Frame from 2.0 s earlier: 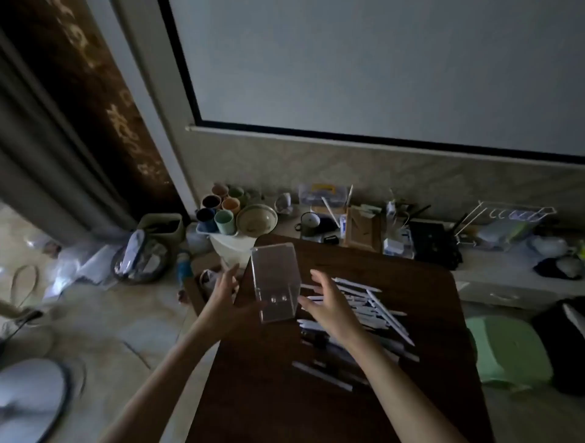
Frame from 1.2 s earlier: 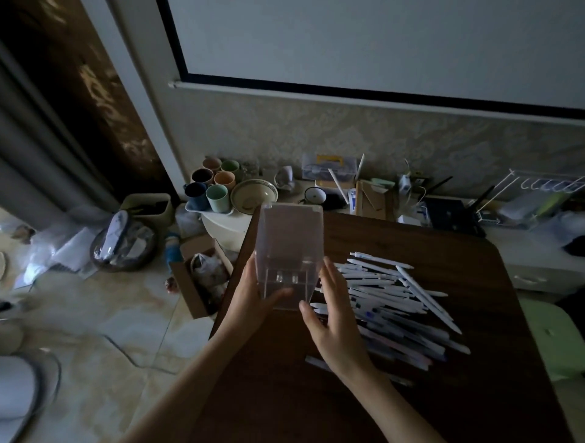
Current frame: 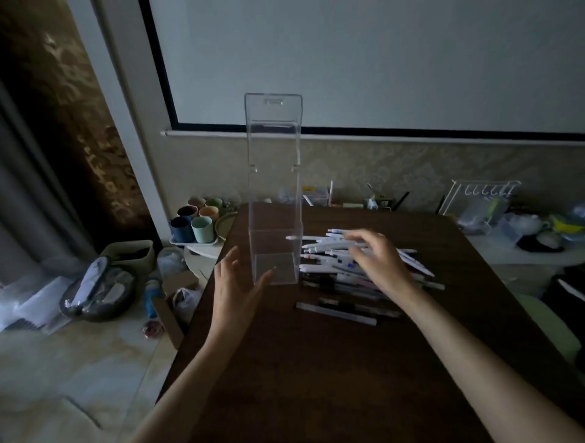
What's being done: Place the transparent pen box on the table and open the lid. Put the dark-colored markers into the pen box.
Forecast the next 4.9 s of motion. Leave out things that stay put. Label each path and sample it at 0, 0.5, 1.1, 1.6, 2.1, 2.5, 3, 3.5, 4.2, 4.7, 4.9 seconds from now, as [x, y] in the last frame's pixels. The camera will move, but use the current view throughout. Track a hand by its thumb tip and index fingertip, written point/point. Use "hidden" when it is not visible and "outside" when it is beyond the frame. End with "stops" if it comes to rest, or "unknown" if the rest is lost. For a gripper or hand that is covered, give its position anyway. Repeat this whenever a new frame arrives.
bunch of black-capped pens: [340, 311] [349, 317] [332, 321] [283, 182] [274, 234] stops
small bunch of black pens: hidden hidden hidden hidden hidden [351, 293] [353, 307] [319, 329] [308, 324] [226, 187] [246, 170]
bunch of red and dark pens: hidden hidden hidden hidden hidden [379, 289] [371, 297] [363, 293] [374, 280] [312, 204] [295, 226]
left hand: [273, 273]/[240, 245] [330, 323]/[328, 294] [280, 272]/[231, 231] [277, 251]/[250, 213] [271, 271]/[241, 246] [352, 298]/[345, 271] [351, 308]/[338, 287] [310, 331]/[303, 323] [302, 332]/[294, 326] [232, 182]/[239, 187] [254, 170]/[258, 171]
right hand: [345, 245]/[336, 235] [366, 327]/[359, 306] [339, 326]/[331, 313] [279, 179]/[283, 172] [366, 263]/[362, 254] [387, 309]/[389, 286] [392, 309]/[390, 294] [379, 305]/[380, 288] [393, 298]/[390, 295] [320, 204]/[322, 196] [306, 209]/[306, 205]

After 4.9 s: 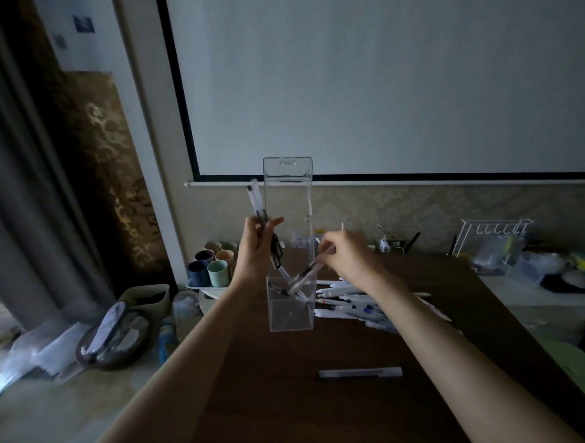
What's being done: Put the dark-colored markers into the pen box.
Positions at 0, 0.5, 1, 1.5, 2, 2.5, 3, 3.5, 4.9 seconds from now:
small bunch of black pens: [265, 224] [285, 298] [285, 298] [285, 298] [285, 298] hidden hidden hidden hidden
bunch of red and dark pens: [309, 271] [295, 296] stops
translucent black-capped pen: [360, 373] [360, 373] [366, 372] [352, 383] [340, 384] [282, 261] [290, 256] hidden hidden
bunch of blue and black pens: hidden hidden [386, 320] [374, 353] [373, 357] [381, 272] [353, 234] [291, 271] [292, 283]
translucent blue-capped pen: hidden hidden hidden hidden hidden [395, 364] [395, 364] hidden [370, 380]
pair of black-capped pens: hidden hidden hidden [429, 342] [429, 342] [429, 342] [429, 342] [429, 342] [411, 372]
left hand: [271, 222]/[275, 224] [293, 280]/[280, 260] [356, 372]/[358, 361] [338, 382]/[343, 375] [335, 385]/[330, 377] [289, 261]/[289, 257] [291, 263]/[263, 238] [280, 299]/[270, 276] [349, 375]/[352, 371]
right hand: [319, 256]/[318, 252] [354, 281]/[350, 270] [398, 336]/[400, 305] [394, 361]/[391, 339] [377, 367]/[389, 369] [367, 271]/[368, 284] [339, 231]/[334, 253] [274, 248]/[288, 244] [395, 371]/[402, 372]

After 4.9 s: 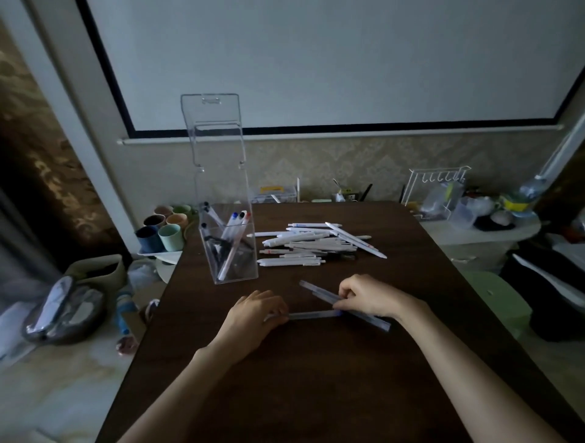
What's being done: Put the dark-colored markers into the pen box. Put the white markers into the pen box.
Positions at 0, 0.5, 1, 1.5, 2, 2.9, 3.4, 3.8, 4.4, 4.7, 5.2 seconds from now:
translucent blue-capped pen: [306, 315] [201, 161] [234, 249] [234, 249] [234, 249] hidden hidden hidden hidden hidden hidden
pair of black-capped pens: [343, 304] [274, 155] [234, 223] hidden hidden hidden hidden hidden hidden hidden hidden
pair of white markers: hidden hidden [268, 259] [268, 259] [307, 277] [286, 300] [178, 172] [220, 207] hidden hidden hidden
bunch of white markers: hidden hidden hidden [341, 234] [339, 263] [353, 280] [301, 218] [290, 226] [232, 199] [231, 217] [228, 222]
left hand: [288, 313]/[291, 310] [211, 183]/[204, 183] [220, 247]/[200, 227] [297, 268]/[291, 242] [297, 279]/[295, 260] [276, 310]/[278, 311] [199, 182]/[201, 186] [240, 195]/[221, 180] [230, 258]/[206, 226] [228, 259]/[205, 227] [227, 259]/[209, 231]
right hand: [331, 305]/[338, 305] [262, 163]/[263, 171] [252, 224]/[258, 208] [337, 235]/[341, 219] [334, 264]/[328, 249] [342, 276]/[347, 279] [293, 189]/[300, 220] [280, 201]/[291, 229] [221, 178]/[232, 197] [226, 200]/[233, 191] [208, 216]/[224, 212]

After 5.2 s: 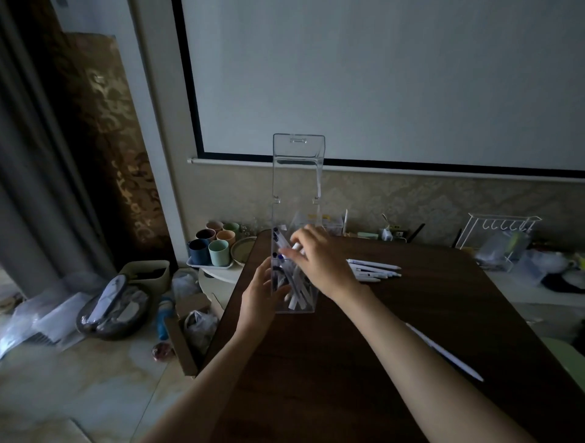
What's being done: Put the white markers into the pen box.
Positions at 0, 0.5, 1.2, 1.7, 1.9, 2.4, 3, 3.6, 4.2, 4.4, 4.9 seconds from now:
bunch of white markers: [295, 254] [297, 279] hidden hidden hidden hidden hidden hidden hidden hidden hidden
pair of white markers: hidden [404, 330] [390, 330] [394, 324] [397, 286] [343, 199] [302, 260] hidden hidden hidden hidden
white marker: hidden hidden [374, 368] [353, 369] [346, 365] [284, 318] [265, 236] hidden hidden hidden hidden
white marker with clip: hidden [348, 305] [346, 310] [343, 320] [343, 320] [343, 320] [343, 320] [343, 320] [332, 326] [332, 346] [336, 353]
few white markers: hidden hidden hidden hidden hidden hidden hidden [373, 304] [390, 332] [397, 343] [388, 350]
left hand: [290, 290]/[275, 259] [347, 332]/[344, 320] [365, 338]/[363, 327] [346, 345]/[328, 341] [344, 363]/[330, 349] [271, 318]/[274, 315] [262, 221]/[262, 228] [327, 326]/[327, 323] [319, 336]/[319, 327] [307, 348]/[316, 337] [330, 360]/[325, 347]
right hand: [282, 248]/[295, 244] [417, 328]/[418, 327] [403, 347]/[406, 334] [409, 337]/[409, 335] [403, 305]/[398, 298] [329, 203]/[341, 197] [323, 225]/[318, 228] [390, 313]/[389, 305] [414, 339]/[408, 337] [419, 347]/[411, 340] [384, 358]/[380, 331]

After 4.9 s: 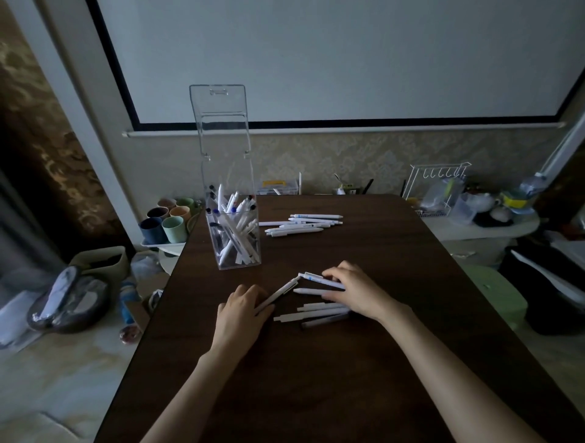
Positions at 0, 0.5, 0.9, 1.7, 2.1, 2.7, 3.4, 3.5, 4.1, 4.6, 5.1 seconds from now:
white marker with clip: [278, 293] [272, 249] [195, 153] [220, 205] hidden hidden hidden hidden hidden hidden hidden
few white markers: [324, 284] [334, 238] [258, 155] [239, 201] [250, 209] [250, 209] hidden hidden hidden hidden hidden
bunch of white and gray markers: [320, 313] [320, 313] [320, 313] [320, 313] [320, 313] [308, 260] [266, 138] [257, 148] [226, 199] [208, 194] [236, 185]
left hand: [272, 300]/[269, 290] [263, 267]/[266, 257] [206, 167]/[202, 163] [230, 233]/[222, 214] [305, 326]/[294, 304] [256, 296]/[245, 276] [237, 237]/[217, 219] [238, 238]/[217, 218] [235, 239]/[216, 214] stops
right hand: [321, 291]/[319, 270] [327, 235]/[325, 240] [253, 150]/[252, 151] [242, 196]/[240, 171] [316, 295]/[308, 279] [308, 272]/[311, 272] [254, 138]/[248, 132] [244, 152]/[242, 144] [222, 181]/[225, 167] [185, 184]/[190, 152] [236, 170]/[236, 145]

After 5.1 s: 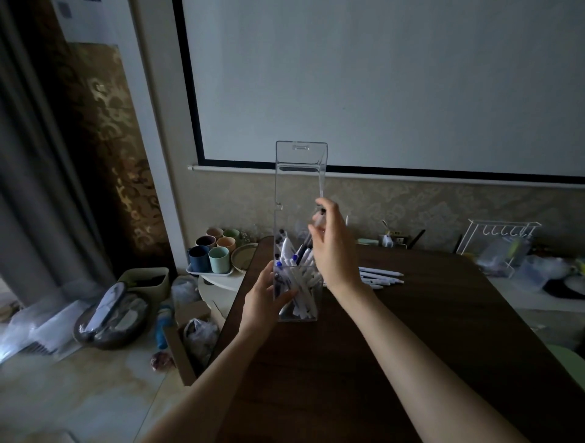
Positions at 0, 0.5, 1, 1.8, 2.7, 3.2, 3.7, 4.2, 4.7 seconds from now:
bunch of white and gray markers: [309, 239] [307, 254] hidden hidden hidden hidden hidden hidden hidden
pair of white markers: hidden hidden [350, 284] [356, 309] [364, 382] [341, 379] [300, 256] [278, 218] [290, 245]
few white markers: hidden hidden [377, 273] [397, 304] [400, 361] [403, 374] [407, 377] [368, 223] [311, 237]
white marker: hidden hidden [339, 275] [342, 296] [366, 331] stops
left hand: [296, 293]/[279, 263] [296, 294]/[281, 262] [296, 323]/[290, 307] [320, 342]/[319, 323] [373, 357]/[343, 351] [348, 348]/[342, 362] [308, 247]/[306, 250] [284, 214]/[283, 215] [297, 242]/[284, 211]
right hand: [311, 224]/[315, 200] [316, 245]/[315, 233] [379, 293]/[373, 276] [364, 310]/[359, 293] [400, 370]/[406, 368] [400, 370]/[404, 367] [394, 361]/[405, 362] [369, 219]/[375, 217] [308, 237]/[317, 216]

